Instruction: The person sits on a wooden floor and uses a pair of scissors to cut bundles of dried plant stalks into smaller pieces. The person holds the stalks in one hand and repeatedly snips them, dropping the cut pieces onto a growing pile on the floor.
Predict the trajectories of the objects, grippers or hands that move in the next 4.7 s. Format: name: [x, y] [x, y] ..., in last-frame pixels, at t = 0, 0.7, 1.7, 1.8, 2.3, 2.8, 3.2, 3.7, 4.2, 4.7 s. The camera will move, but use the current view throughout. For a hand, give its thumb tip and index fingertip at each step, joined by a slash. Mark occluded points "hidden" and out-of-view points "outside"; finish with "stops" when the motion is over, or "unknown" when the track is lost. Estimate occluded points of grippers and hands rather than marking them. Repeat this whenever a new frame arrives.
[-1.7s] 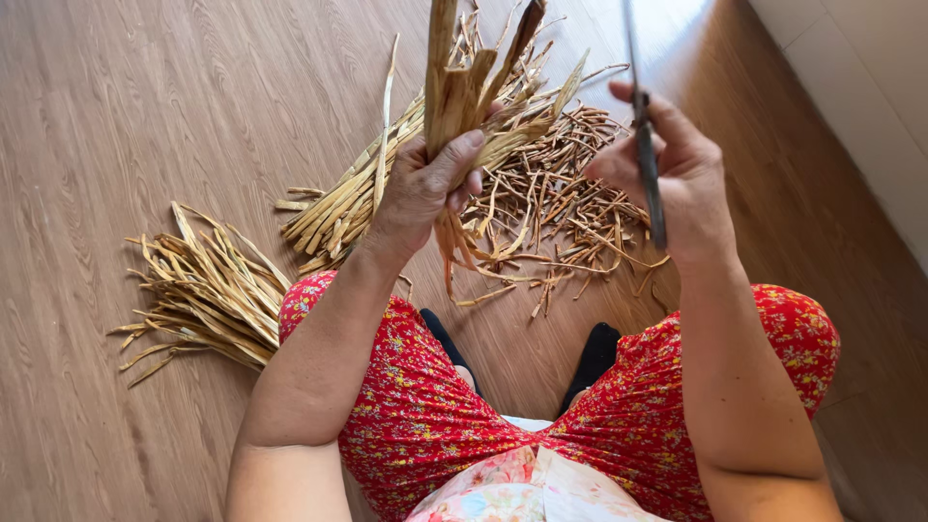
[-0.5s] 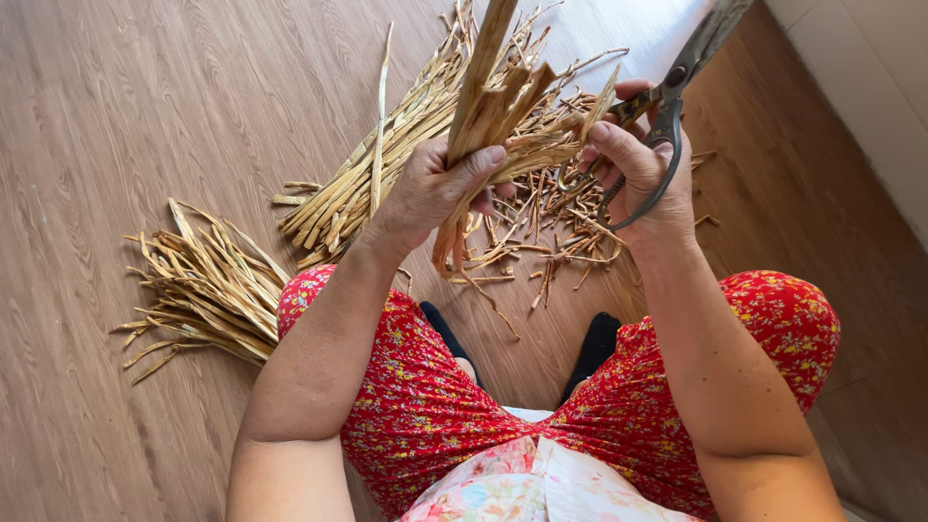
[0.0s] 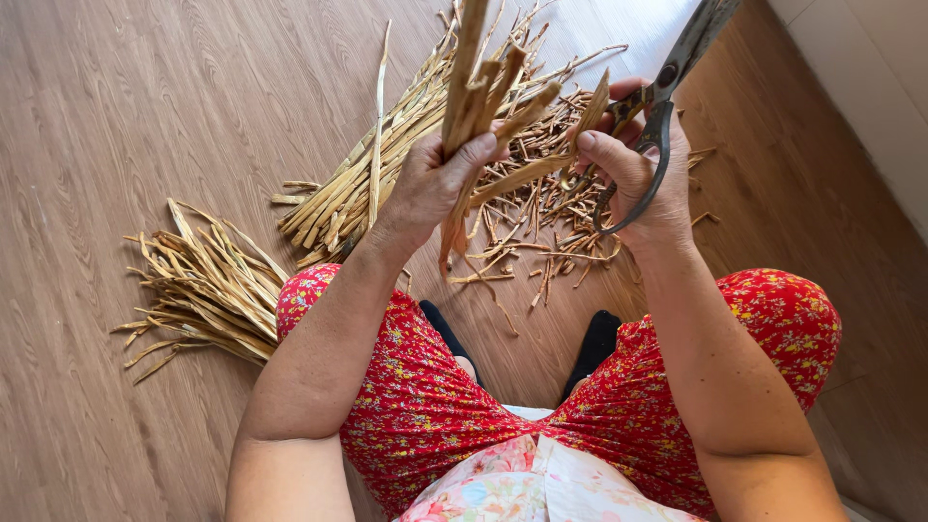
metal scissors: [658, 104] [639, 105] [660, 99] [677, 96] [820, 85] [690, 86] [633, 98] [569, 159] [561, 155] [643, 112]
bundle of dried golden stalks: [465, 133] [492, 146] [526, 143] [525, 145] [470, 139] [507, 150] [511, 152] [437, 127] [443, 122] [495, 149]
left hand: [490, 140]/[504, 136] [514, 149]/[520, 148] [539, 170]/[525, 161] [541, 168]/[521, 158] [499, 149]/[507, 140] [534, 176]/[540, 163] [536, 182]/[549, 161] [463, 106]/[468, 89] [473, 116]/[480, 99] [523, 188]/[525, 171]
right hand: [582, 139]/[609, 93] [570, 139]/[598, 101] [587, 123]/[621, 89] [606, 116]/[637, 85] [750, 84]/[791, 58] [620, 101]/[653, 68] [584, 121]/[611, 80] [536, 186]/[544, 151] [532, 190]/[544, 165] [599, 135]/[620, 84]

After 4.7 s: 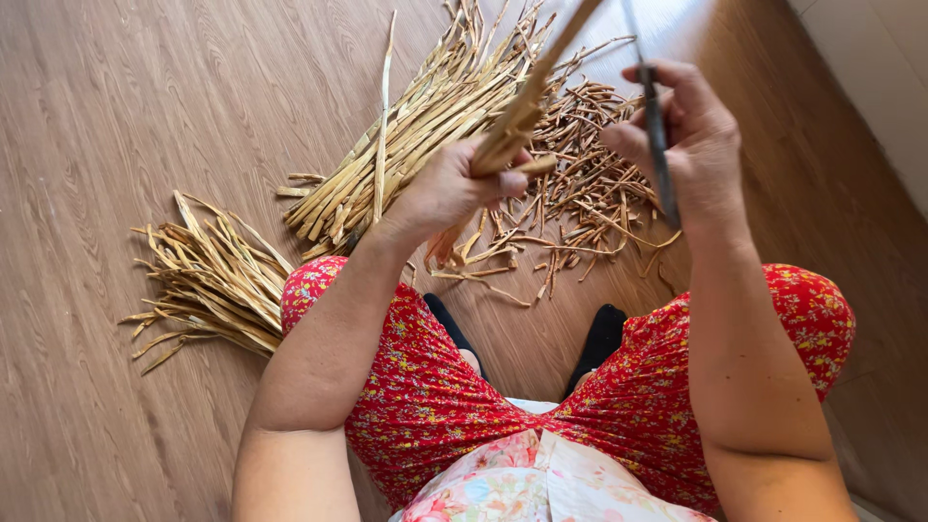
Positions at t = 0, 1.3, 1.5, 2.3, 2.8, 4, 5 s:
metal scissors: [651, 109] [548, 124] [616, 117] [534, 175] [468, 277] [618, 119] [596, 133]
bundle of dried golden stalks: [500, 145] [513, 145] [568, 136] [452, 155] [413, 165] [429, 101] [423, 104]
left hand: [528, 185]/[531, 167] [533, 93]/[540, 109] [531, 107]/[506, 65] outside/[377, 13] outside [452, 72]/[467, 59] [449, 83]/[453, 94]
right hand: [607, 132]/[628, 81] [500, 181]/[527, 127] [557, 126]/[579, 97] [513, 219]/[500, 190] [493, 299]/[474, 261] [585, 149]/[586, 123] [569, 158]/[571, 135]

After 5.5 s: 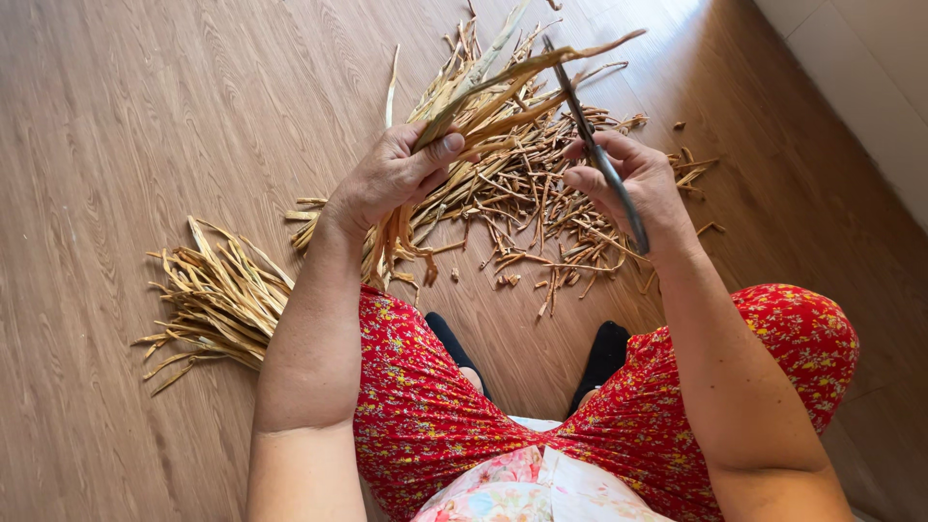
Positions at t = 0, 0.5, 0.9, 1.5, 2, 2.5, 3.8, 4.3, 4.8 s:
metal scissors: [592, 145] [599, 135] [624, 121] [558, 152] [519, 196] [531, 182] hidden hidden [649, 169]
bundle of dried golden stalks: [435, 138] [437, 153] [421, 145] [413, 151] [395, 153] [457, 159] hidden [263, 337] [292, 323]
left hand: [458, 140]/[467, 152] [442, 158]/[460, 173] [424, 146]/[452, 165] [408, 141]/[446, 174] [382, 117]/[431, 164] [460, 140]/[493, 189] unknown
right hand: [567, 174]/[568, 153] [592, 140]/[573, 139] [602, 131]/[588, 130] [553, 161]/[533, 164] [508, 213]/[495, 202] [521, 203]/[511, 198] unknown

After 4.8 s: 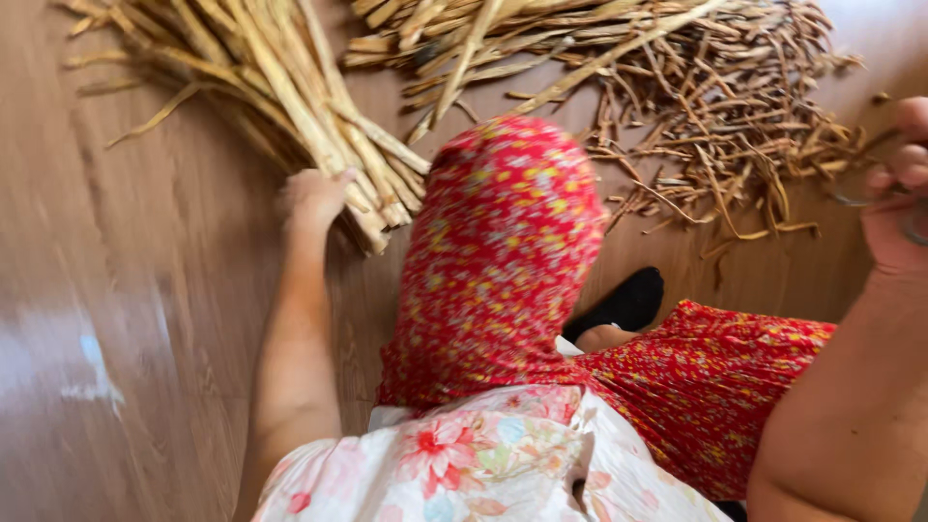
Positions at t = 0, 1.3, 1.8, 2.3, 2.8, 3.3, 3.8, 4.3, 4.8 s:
metal scissors: [892, 181] [843, 178] [844, 197] [869, 121] [877, 123] [892, 102] [925, 95] outside outside
bundle of dried golden stalks: [312, 123] [285, 73] [299, 93] [268, 35] stops
left hand: [350, 174]/[320, 181] [255, 64]/[257, 50] [350, 149]/[309, 128] [456, 46]/[451, 42] [418, 10]/outside [443, 15]/outside outside [494, 15]/outside outside
right hand: outside [852, 121]/[844, 112] [857, 147]/[847, 142] [822, 130]/[823, 124] [829, 132]/[831, 113] [842, 111]/[841, 91] [870, 103]/[871, 78] [898, 89]/[895, 65] outside/[927, 54]

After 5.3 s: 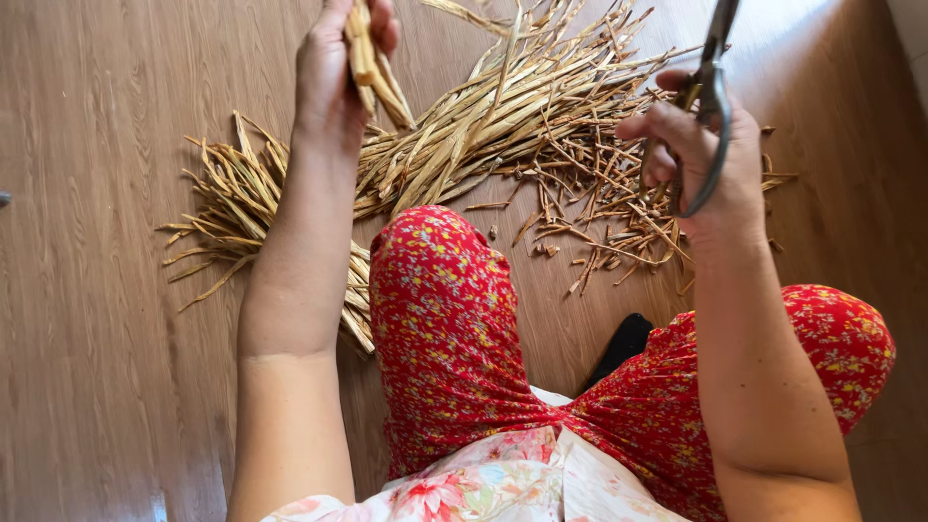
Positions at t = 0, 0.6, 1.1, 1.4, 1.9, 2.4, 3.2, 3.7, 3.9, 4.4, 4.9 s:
metal scissors: [705, 90] [647, 92] [806, 96] [766, 91] [781, 102] [822, 95] [861, 123] [770, 140] [758, 138] [784, 132] [699, 151]
bundle of dried pale stalks: [362, 43] [566, 77] [689, 98] [652, 109] [612, 124] [610, 151] [565, 101] [559, 96] [561, 111] [559, 109] [559, 95]
left hand: outside [571, 20]/[605, 32] [635, 101]/[617, 118] [658, 169]/[670, 118] [644, 155]/[642, 136] [642, 178]/[650, 171] [597, 101]/[616, 110] [593, 108]/[605, 112] [603, 120]/[610, 130] [601, 119]/[604, 133] [592, 97]/[587, 57]
right hand: [654, 105]/[663, 78] [613, 160]/[682, 52] [707, 115]/[749, 78] [677, 127]/[687, 108] [701, 120]/[778, 86] [752, 98]/[829, 84] [775, 147]/[845, 76] [707, 186]/[738, 111] [703, 187]/[730, 110] [729, 161]/[744, 127] [656, 191]/[683, 152]

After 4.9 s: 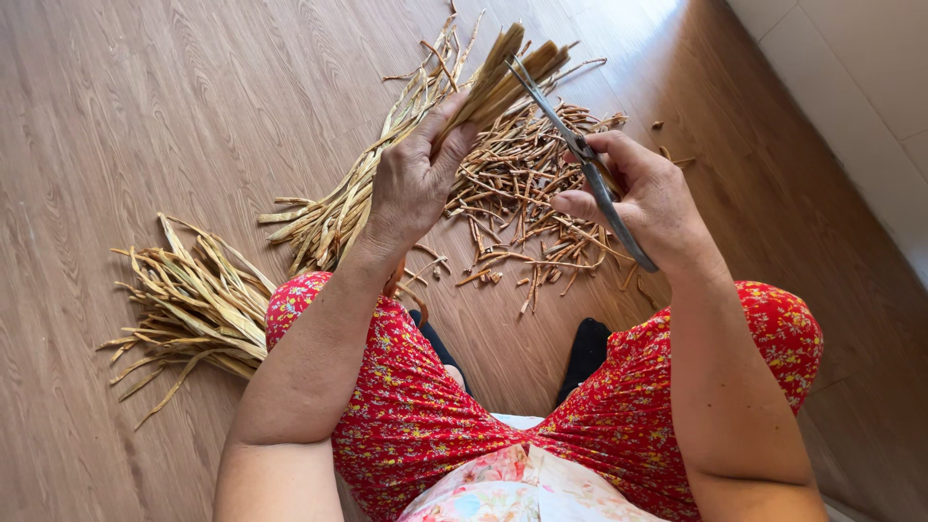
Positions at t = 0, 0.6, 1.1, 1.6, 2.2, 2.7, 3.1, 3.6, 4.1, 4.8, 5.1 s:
metal scissors: [586, 157] [610, 134] [621, 137] [695, 138] [608, 152] [522, 223] [498, 254] [627, 142] [608, 139] [543, 187] [546, 189]
bundle of dried pale stalks: [454, 128] [442, 121] [578, 136] [584, 146] [474, 162] [417, 163] [384, 164] [356, 117] [439, 134] [447, 139] [438, 145]
left hand: [474, 127]/[465, 90] [459, 116]/[453, 86] [569, 186]/[552, 153] [520, 110]/[565, 121] [360, 31]/[395, 18] [326, 18]/[349, 26] [303, 15]/[325, 46] [356, 38]/[388, 38] [470, 110]/[496, 115] [472, 126]/[496, 104] [447, 110]/[492, 98]
right hand: [555, 201]/[575, 159] [570, 174]/[586, 126] [556, 127]/[583, 97] [590, 151]/[638, 105] [518, 216]/[546, 167] [477, 276]/[486, 231] [497, 302]/[483, 254] [598, 167]/[611, 124] [582, 177]/[587, 148] [533, 230]/[529, 190] [533, 232]/[531, 190]

